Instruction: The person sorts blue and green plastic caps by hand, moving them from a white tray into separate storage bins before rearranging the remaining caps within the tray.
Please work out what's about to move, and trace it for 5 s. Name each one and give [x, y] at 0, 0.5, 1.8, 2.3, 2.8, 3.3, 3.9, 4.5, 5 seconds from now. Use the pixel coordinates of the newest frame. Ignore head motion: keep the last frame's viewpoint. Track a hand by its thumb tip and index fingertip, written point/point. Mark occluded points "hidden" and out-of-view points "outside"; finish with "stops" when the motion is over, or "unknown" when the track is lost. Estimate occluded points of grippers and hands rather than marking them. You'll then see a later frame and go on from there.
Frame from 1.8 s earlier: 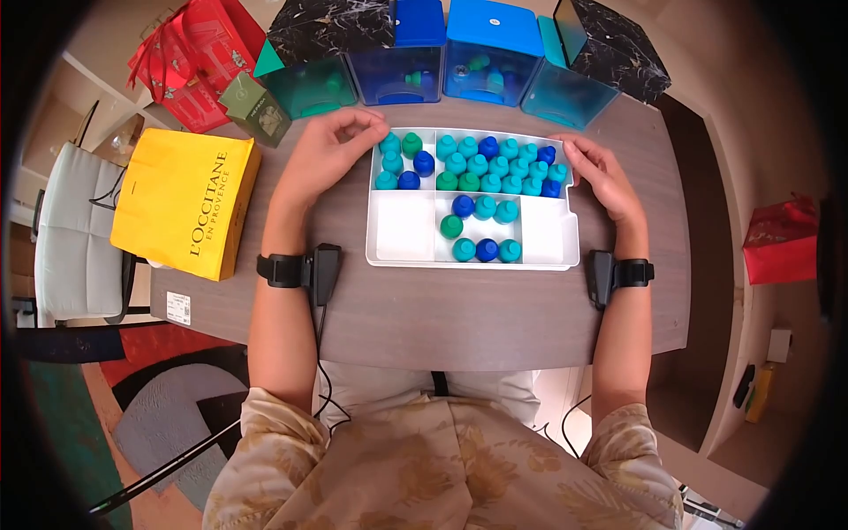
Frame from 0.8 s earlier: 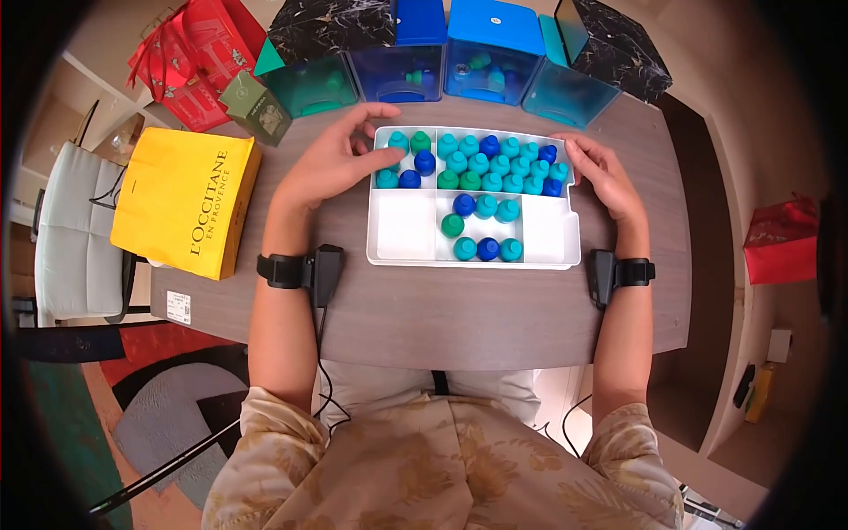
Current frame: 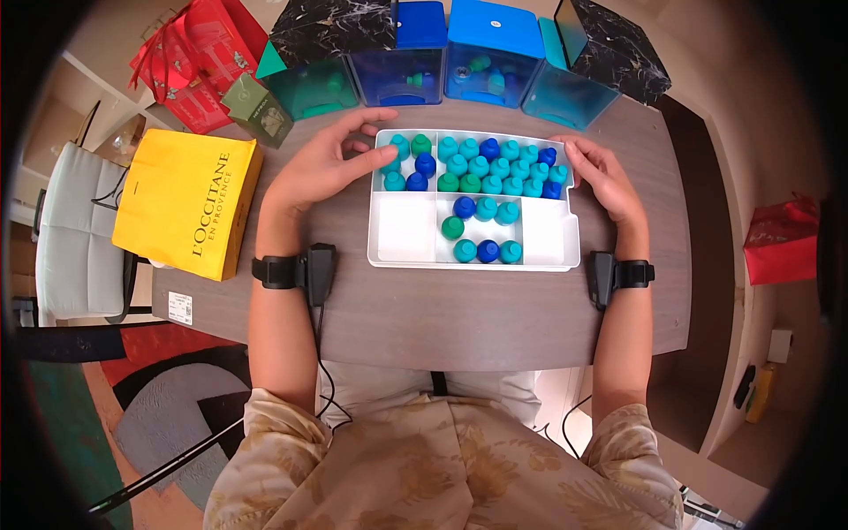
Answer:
left hand: [396, 154]/[393, 119] [394, 109]/[419, 129] [368, 95]/[393, 125] [370, 96]/[393, 130] stops
right hand: [565, 145]/[549, 148] [565, 145]/[549, 147] [561, 166]/[550, 145] [555, 166]/[548, 145] [550, 161]/[547, 142] [546, 165]/[543, 144] [562, 164]/[550, 141] [556, 142]/[544, 142] [566, 138]/[551, 141]

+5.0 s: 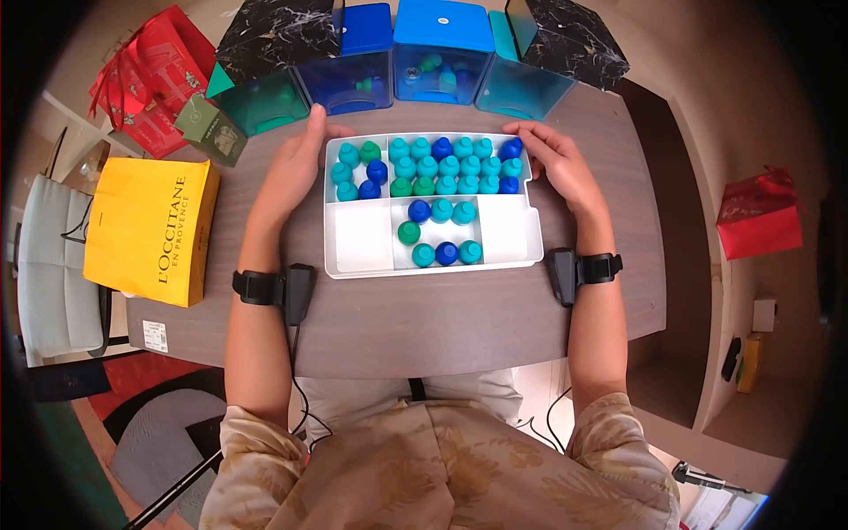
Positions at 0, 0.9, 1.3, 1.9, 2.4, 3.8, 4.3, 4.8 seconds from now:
dark blue plastic cap: [510, 148] [502, 149] [501, 149] [541, 119] [547, 121] [505, 151] stops
teal plastic cap: [511, 167] [511, 167] [511, 167] [511, 167] [511, 167] [526, 150] [518, 162] [514, 168]
right hand: [520, 131]/[506, 135] [517, 148]/[509, 138] [511, 151]/[503, 139] [559, 106]/[539, 102] [562, 106]/[541, 101] [534, 145]/[530, 137] [520, 160]/[520, 152] [498, 173]/[498, 154]

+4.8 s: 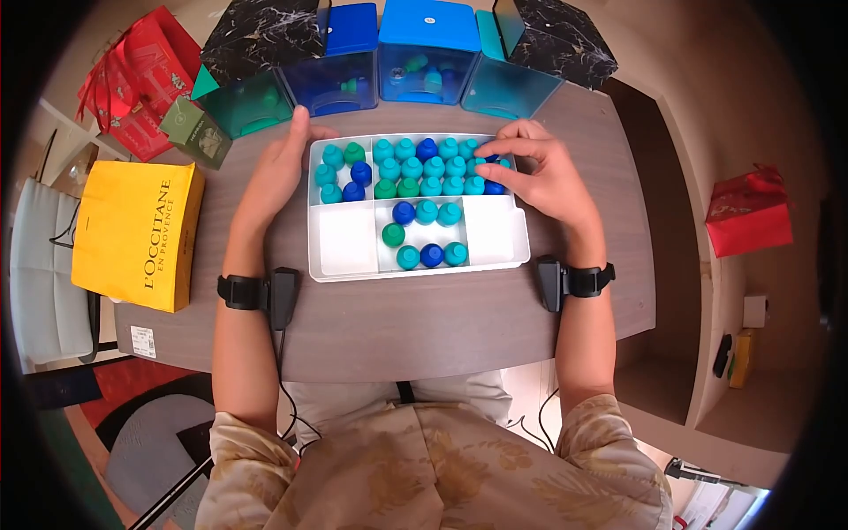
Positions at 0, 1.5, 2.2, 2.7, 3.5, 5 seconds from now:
dark blue plastic cap: [490, 156] [490, 156] [490, 156] [489, 150] [540, 113] [487, 151]
dark blue plastic cap: [494, 187] [507, 167] [494, 186] stops
right hand: [484, 174]/[483, 155] [513, 175]/[514, 155] [506, 162]/[503, 150] [502, 147]/[498, 139] [555, 107]/[535, 92] [488, 171]/[486, 152]

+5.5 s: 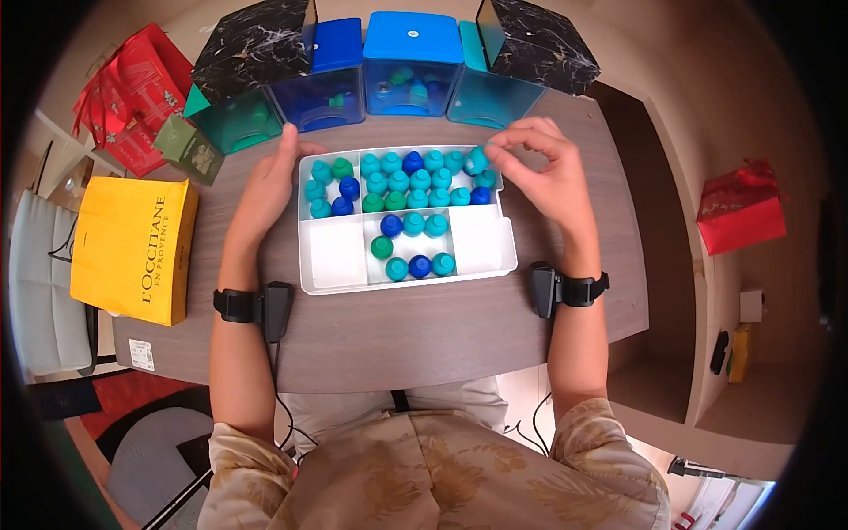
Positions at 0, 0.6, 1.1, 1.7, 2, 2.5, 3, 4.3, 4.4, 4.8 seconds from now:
teal plastic cap: [477, 160] [464, 177] stops
teal plastic cap: [460, 197] [461, 195] [488, 156] [460, 196] stops
teal plastic cap: [441, 178] [441, 178] [441, 178] [441, 178] [438, 179] [457, 151] [439, 179] stops
left hand: [291, 124]/[320, 158] [292, 126]/[321, 159] [291, 125]/[321, 157] [290, 124]/[321, 157] [290, 125]/[321, 158] [291, 124]/[320, 156] [291, 125]/[322, 156] [293, 127]/[317, 157] [294, 127]/[312, 150] [341, 171]/[341, 161]
right hand: [490, 158]/[493, 147] [470, 194]/[468, 176] [504, 144]/[494, 134] [467, 183]/[463, 172] [450, 192]/[446, 181] [478, 155]/[469, 148] [449, 186]/[443, 174] [470, 150]/[462, 146] [498, 130]/[487, 131] [521, 117]/[504, 134]

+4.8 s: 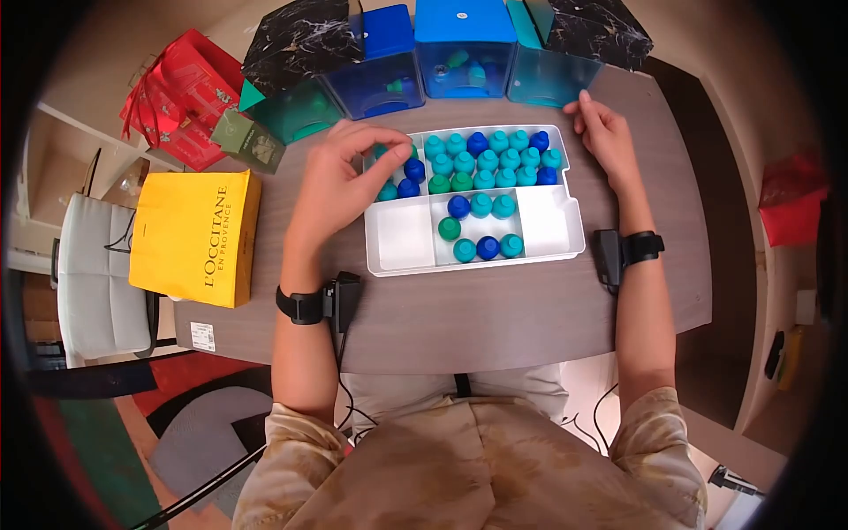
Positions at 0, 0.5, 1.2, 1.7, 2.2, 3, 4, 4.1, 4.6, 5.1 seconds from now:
left hand: [404, 154]/[403, 143] [451, 208]/[455, 186] [444, 203]/[447, 178] [439, 189]/[437, 171] [431, 170]/[424, 155] [443, 167]/[446, 168] [404, 135]/[416, 157] [403, 138]/[409, 160] [400, 136]/[408, 157] [388, 129]/[395, 161]

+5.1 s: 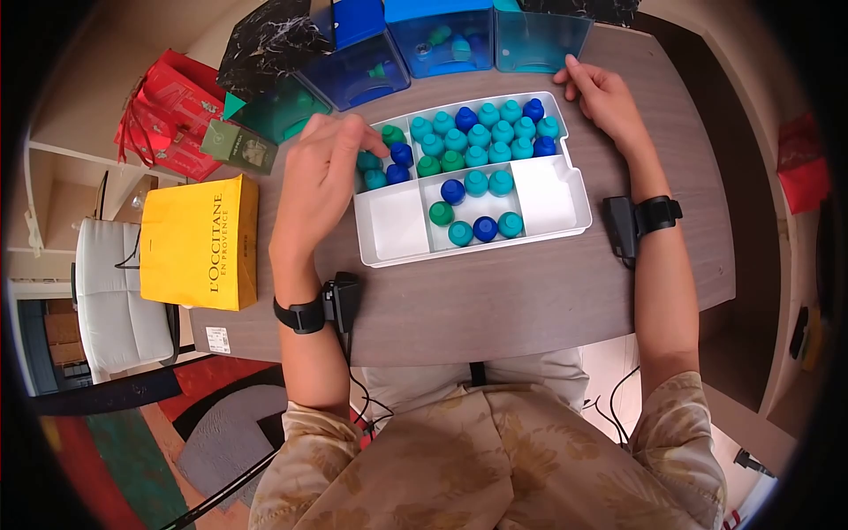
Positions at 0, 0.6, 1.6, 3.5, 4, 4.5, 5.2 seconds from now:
left hand: [356, 116]/[376, 148] [350, 112]/[370, 145] [356, 114]/[362, 152] [400, 131]/[421, 141] [425, 146]/[444, 143] [442, 152]/[456, 143] [432, 143]/[452, 135]

